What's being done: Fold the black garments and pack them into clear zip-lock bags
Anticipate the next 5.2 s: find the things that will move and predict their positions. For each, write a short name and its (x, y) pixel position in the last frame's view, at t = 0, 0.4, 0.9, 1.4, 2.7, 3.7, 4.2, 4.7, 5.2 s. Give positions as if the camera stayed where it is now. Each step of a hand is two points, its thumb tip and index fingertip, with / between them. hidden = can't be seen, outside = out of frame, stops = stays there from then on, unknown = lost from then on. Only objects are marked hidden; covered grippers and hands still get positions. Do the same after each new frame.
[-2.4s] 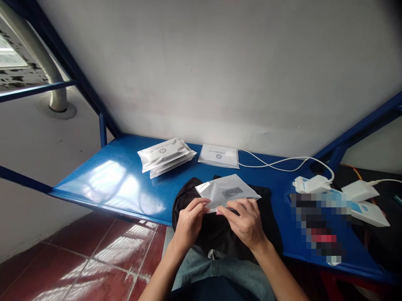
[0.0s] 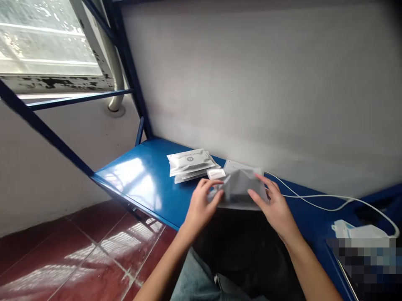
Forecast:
clear zip-lock bag with dark label: (239, 187) (187, 158) (189, 161) stops
black garment: (245, 247) (245, 247) (245, 247) (252, 246) (257, 239) (256, 228) (252, 228) (267, 228) (286, 236)
left hand: (222, 192)/(225, 184) (183, 157)/(181, 156) (187, 159)/(186, 153) (240, 224)/(243, 206) (223, 233)/(236, 220) (211, 209)/(203, 195) (208, 206)/(201, 204) (215, 198)/(214, 199) (253, 233)/(260, 222)
right hand: (252, 190)/(255, 175) (197, 154)/(195, 153) (189, 158)/(187, 152) (287, 243)/(297, 226) (304, 260)/(290, 237) (309, 250)/(312, 240) (197, 226)/(212, 200) (218, 215)/(227, 192) (260, 242)/(260, 218)

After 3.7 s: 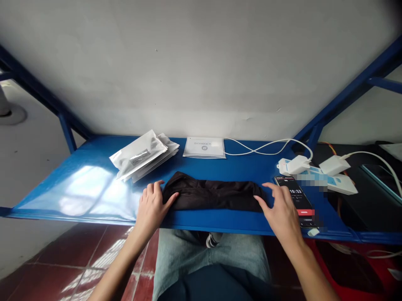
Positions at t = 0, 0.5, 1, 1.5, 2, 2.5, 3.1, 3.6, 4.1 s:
clear zip-lock bag with dark label: (138, 153) (138, 153) (138, 153) (138, 153) (138, 153) (115, 167) (103, 177) (125, 149) (134, 139)
black garment: (215, 194) (210, 196) (216, 194) (238, 191) (233, 196) (227, 198) (219, 206) (219, 206) (222, 200)
stack of packed zip-lock bags: (151, 162) (151, 162) (151, 162) (151, 162) (151, 162) (147, 160) (149, 157) (156, 153) (149, 153)
left hand: (175, 193)/(165, 183) (168, 192)/(163, 192) (166, 184)/(171, 184) (216, 198)/(221, 186) (159, 196)/(161, 185) (144, 187)/(133, 173) (127, 190)/(112, 178) (148, 163)/(141, 149) (183, 189)/(190, 181)
right hand: (257, 193)/(259, 184) (162, 215)/(170, 186) (178, 198)/(179, 173) (222, 204)/(216, 184) (202, 209)/(201, 188) (195, 220)/(199, 193) (136, 221)/(130, 202) (136, 181)/(140, 162) (190, 208)/(190, 185)

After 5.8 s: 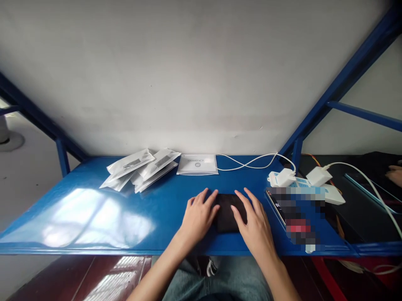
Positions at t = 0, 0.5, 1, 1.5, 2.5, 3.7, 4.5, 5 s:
black garment: (227, 212) (217, 207) (224, 225) (223, 214) (226, 222) (218, 234) (221, 216) (220, 211)
clear zip-lock bag with logo: (197, 164) (199, 164) (196, 181) (193, 207) (186, 213) (192, 209) (193, 214) (196, 204)
left hand: (216, 205)/(217, 190) (190, 174)/(192, 165) (194, 194)/(193, 197) (206, 224)/(206, 232) (199, 229)/(201, 227) (191, 237)/(199, 226) (210, 236)/(216, 221) (210, 237)/(216, 235)
right hand: (235, 207)/(236, 191) (216, 196)/(213, 183) (221, 220)/(218, 204) (226, 206)/(222, 193) (226, 221)/(223, 208) (214, 215)/(211, 208) (220, 203)/(221, 195) (218, 202)/(221, 193)

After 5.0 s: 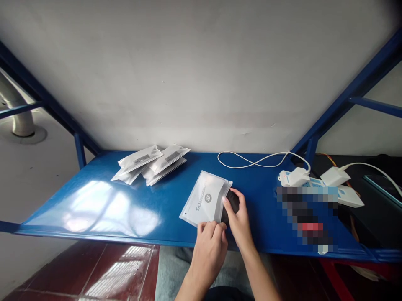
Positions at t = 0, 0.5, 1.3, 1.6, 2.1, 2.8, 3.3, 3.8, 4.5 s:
black garment: (231, 207) (222, 213) hidden hidden hidden hidden hidden hidden hidden
clear zip-lock bag with logo: (205, 199) (203, 202) (209, 195) (210, 200) (212, 200) (215, 211) (210, 166) stops
left hand: (220, 232)/(226, 230) (210, 230)/(213, 234) (213, 224)/(216, 224) (202, 235)/(204, 224) (198, 234)/(204, 229) (183, 232)/(196, 218) (181, 205)/(185, 198) (187, 211)/(182, 193) (186, 211)/(181, 194)
right hand: (228, 198)/(231, 190) (222, 204)/(223, 196) (224, 207)/(221, 195) (233, 224)/(228, 217) (208, 233)/(200, 233) (247, 236)/(244, 211) (241, 208)/(238, 192) (233, 218)/(238, 195) (232, 215)/(233, 197)

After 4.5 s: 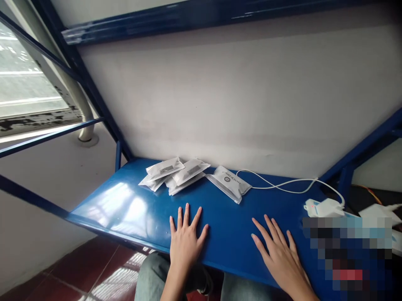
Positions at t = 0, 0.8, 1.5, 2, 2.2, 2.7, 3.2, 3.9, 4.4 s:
clear zip-lock bag with dark label: (165, 167) (165, 167) (165, 167) (165, 167) (165, 167) (165, 167) (155, 165) (186, 165) (232, 235)
stack of packed zip-lock bags: (176, 177) (176, 177) (176, 177) (176, 177) (176, 177) (176, 177) (166, 175) (193, 178) (188, 176)
left hand: (205, 226)/(201, 207) (207, 226)/(202, 207) (206, 228)/(200, 209) (205, 227)/(200, 209) (206, 229)/(201, 211) (142, 195)/(142, 189) (151, 165)/(146, 164) (185, 171)/(175, 158) (207, 240)/(224, 231)
right hand: (252, 239)/(253, 219) (259, 235)/(256, 220) (258, 238)/(256, 222) (259, 238)/(256, 223) (258, 240)/(255, 226) (165, 192)/(161, 189) (163, 176)/(158, 161) (196, 170)/(192, 162) (260, 260)/(246, 246)

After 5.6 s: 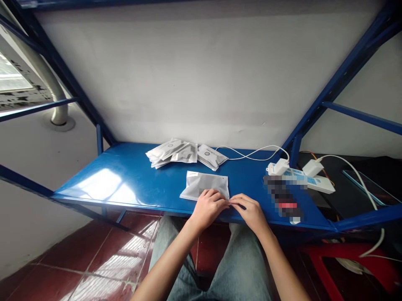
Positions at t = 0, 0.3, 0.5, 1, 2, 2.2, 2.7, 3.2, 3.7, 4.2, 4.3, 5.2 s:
clear zip-lock bag with dark label: (205, 185) (216, 184) (216, 184) (218, 182) (217, 179) (214, 178) (216, 168) (215, 172) (214, 170) (218, 168) stops
black garment: hidden hidden hidden hidden (214, 201) (230, 202) (233, 193) (233, 199) (220, 209) (223, 198) (226, 198) (224, 191)
left hand: (230, 207)/(231, 203) (201, 196)/(204, 195) (191, 197)/(193, 195) (204, 188)/(205, 190) (205, 187)/(208, 177) (204, 184)/(206, 174) (206, 166)/(211, 162) (251, 220)/(240, 189) (231, 232)/(228, 200) (240, 223)/(232, 189) (243, 223)/(236, 189) (210, 194)/(204, 175)
right hand: (232, 203)/(228, 205) (242, 195)/(238, 199) (241, 194)/(239, 198) (232, 206)/(221, 197) (224, 202)/(212, 197) (247, 206)/(231, 206) (240, 195)/(237, 182) (257, 199)/(249, 190) (225, 173)/(222, 169) (238, 195)/(233, 190) (242, 195)/(237, 189) (239, 199)/(235, 188)

